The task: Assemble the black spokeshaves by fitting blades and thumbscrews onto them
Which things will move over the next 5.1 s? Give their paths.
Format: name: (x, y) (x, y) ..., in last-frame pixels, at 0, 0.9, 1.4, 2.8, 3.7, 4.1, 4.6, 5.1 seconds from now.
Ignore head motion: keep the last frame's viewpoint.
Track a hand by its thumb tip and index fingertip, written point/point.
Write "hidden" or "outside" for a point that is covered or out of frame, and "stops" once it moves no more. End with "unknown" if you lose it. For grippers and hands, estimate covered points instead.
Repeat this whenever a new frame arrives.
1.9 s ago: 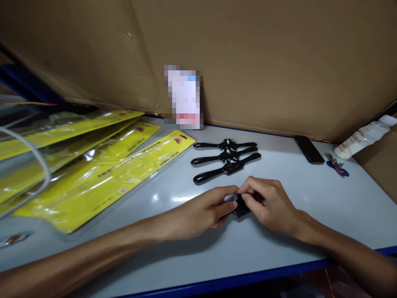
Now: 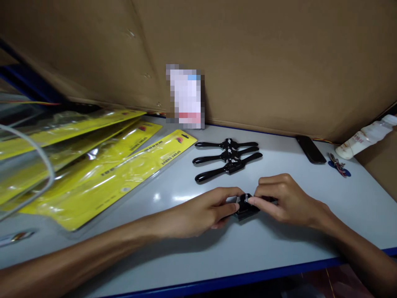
black spokeshave: (247, 206) (245, 207) (244, 207) (249, 203) (283, 151) stops
black spokeshave: (234, 166) (234, 166) (234, 166) (234, 166) (233, 167) (244, 190) (245, 197) (245, 196)
left hand: (246, 205)/(244, 213) (250, 203)/(251, 208) (248, 206)/(253, 208) (245, 206)/(248, 196) (221, 170)/(217, 170) (233, 194)/(234, 194) (235, 202)/(233, 200) (236, 204)/(236, 199)
right hand: (250, 200)/(254, 209) (247, 201)/(244, 204) (247, 202)/(254, 215) (249, 182)/(260, 198) (291, 152)/(290, 155) (247, 180)/(244, 182) (250, 192)/(245, 194) (255, 192)/(247, 194)

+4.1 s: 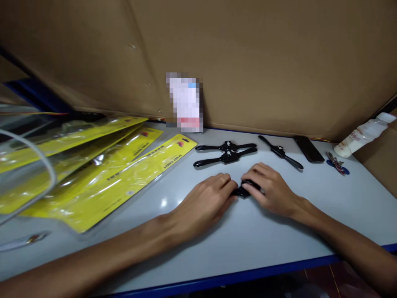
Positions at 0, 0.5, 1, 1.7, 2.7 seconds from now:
black spokeshave: (243, 190) (245, 197) (244, 197) (242, 190) (230, 167)
left hand: (233, 195)/(234, 195) (235, 203)/(233, 201) (236, 205)/(236, 200) (231, 195)/(225, 200) (223, 187)/(234, 190)
right hand: (246, 181)/(243, 183) (249, 192)/(244, 194) (254, 192)/(246, 194) (250, 182)/(243, 181) (284, 151)/(293, 156)

